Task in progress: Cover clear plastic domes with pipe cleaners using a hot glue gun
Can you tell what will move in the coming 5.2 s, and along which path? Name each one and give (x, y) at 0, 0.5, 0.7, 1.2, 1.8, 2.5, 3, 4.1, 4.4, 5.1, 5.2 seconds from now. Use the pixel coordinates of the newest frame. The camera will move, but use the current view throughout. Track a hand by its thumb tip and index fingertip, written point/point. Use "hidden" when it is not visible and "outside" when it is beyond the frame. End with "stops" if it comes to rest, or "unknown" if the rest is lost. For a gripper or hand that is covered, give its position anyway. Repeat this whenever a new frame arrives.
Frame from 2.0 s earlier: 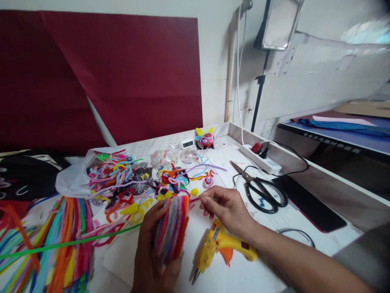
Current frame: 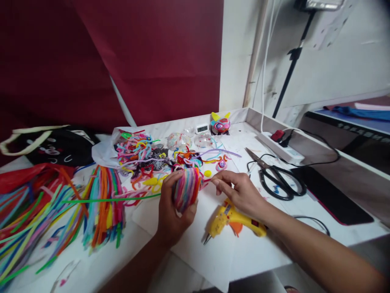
dome wrapped in colorful pipe cleaners: (187, 188) (198, 186) (202, 183) (205, 181) (204, 186) stops
left hand: (193, 199)/(182, 174) (206, 196)/(196, 171) (209, 192)/(200, 167) (209, 192)/(204, 167) (208, 200)/(204, 173) (212, 207)/(205, 177) (211, 205)/(204, 176) (208, 205)/(205, 177) (210, 202)/(206, 174) stops
right hand: (214, 182)/(211, 187) (209, 197)/(209, 203) (212, 192)/(215, 199) (221, 178)/(220, 186) (218, 181)/(222, 193) (218, 185)/(221, 195) (219, 184)/(222, 197) (218, 186)/(220, 193) stops

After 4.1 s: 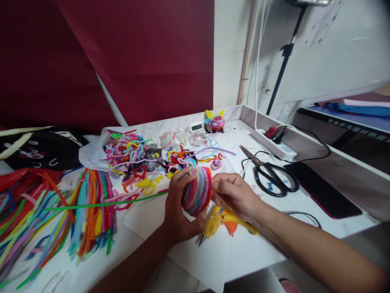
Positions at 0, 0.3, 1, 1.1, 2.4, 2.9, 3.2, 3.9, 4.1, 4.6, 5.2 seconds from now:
yellow hot glue gun: (222, 219) (222, 219) (222, 219) (222, 219) (222, 219) (222, 219) (222, 219) (222, 218) (226, 216) (231, 189) (239, 171)
left hand: (201, 207)/(197, 179) (203, 203)/(198, 175) (204, 203)/(199, 175) (203, 204)/(199, 175) (200, 197)/(196, 172) (201, 197)/(195, 171) (199, 194)/(196, 174) (182, 178)/(187, 172) (180, 178)/(186, 172) (178, 178)/(188, 175) (184, 183)/(191, 169)
right hand: (211, 187)/(213, 195) (211, 185)/(213, 191) (210, 184)/(214, 192) (210, 184)/(214, 193) (202, 193)/(205, 204) (200, 192)/(205, 206) (199, 189)/(204, 207) (239, 224)/(238, 222) (244, 221)/(241, 219) (246, 206)/(236, 189) (239, 190)/(247, 185)

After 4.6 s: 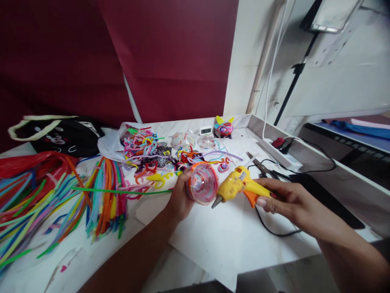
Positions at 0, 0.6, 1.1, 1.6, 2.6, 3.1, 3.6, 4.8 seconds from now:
dome wrapped in colorful pipe cleaners: (202, 183) (207, 187) (209, 190) (210, 192) (211, 194) (211, 194) (211, 194) (204, 180)
yellow hot glue gun: (242, 186) (251, 170) (255, 177) (255, 179) (257, 181) (257, 180) (257, 179) (226, 213)
left hand: (193, 172)/(201, 171) (199, 176)/(204, 166) (206, 180)/(210, 169) (208, 184)/(211, 170) (210, 187)/(213, 172) (212, 187)/(214, 173) (211, 187)/(214, 174) (210, 188)/(207, 166)
right hand: (256, 201)/(245, 188) (250, 187)/(258, 184) (252, 193)/(255, 178) (253, 194)/(257, 180) (258, 198)/(257, 180) unknown

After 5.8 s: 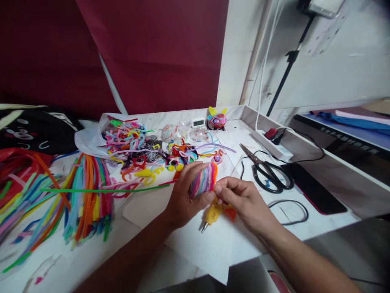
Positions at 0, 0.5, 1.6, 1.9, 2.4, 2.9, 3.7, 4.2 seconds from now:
dome wrapped in colorful pipe cleaners: (203, 181) (205, 183) (205, 189) (205, 188) (204, 187) (205, 189) (214, 179) (211, 171)
left hand: (211, 193)/(209, 167) (213, 195)/(211, 169) (207, 197)/(212, 174) (205, 198)/(212, 174) (204, 196)/(211, 173) (206, 200)/(212, 175) (193, 167)/(201, 163) (193, 168)/(192, 159)
right hand: (214, 187)/(218, 201) (213, 190)/(218, 198) (213, 191)/(218, 202) (212, 191)/(217, 201) (213, 189)/(214, 202) (211, 194)/(215, 203) (236, 182)/(236, 192) (230, 169)/(230, 175)

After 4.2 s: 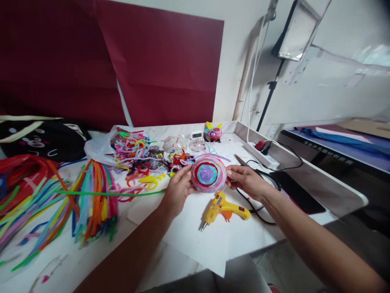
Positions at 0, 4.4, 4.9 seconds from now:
dome wrapped in colorful pipe cleaners: (209, 174) (179, 210) (179, 210)
clear plastic dome with colored specks: (171, 144) (171, 133) (183, 130)
left hand: (194, 171)/(193, 165) (176, 141)/(166, 120) (184, 144)/(177, 117)

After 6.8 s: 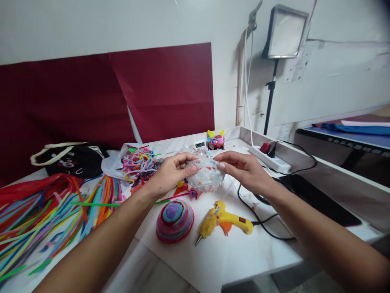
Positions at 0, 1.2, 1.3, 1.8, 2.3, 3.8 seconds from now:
clear plastic dome with colored specks: (204, 173) (198, 177) (199, 177) (201, 177) (199, 178) (203, 184)
left hand: (202, 168)/(199, 162) (200, 176)/(200, 173) (202, 176)/(201, 172) (204, 175)/(202, 171) (201, 176)/(201, 174) (204, 181)/(204, 177)
right hand: (219, 166)/(213, 162) (215, 175)/(212, 178) (216, 175)/(213, 178) (217, 172)/(215, 177) (216, 176)/(211, 179) (219, 182)/(214, 180)

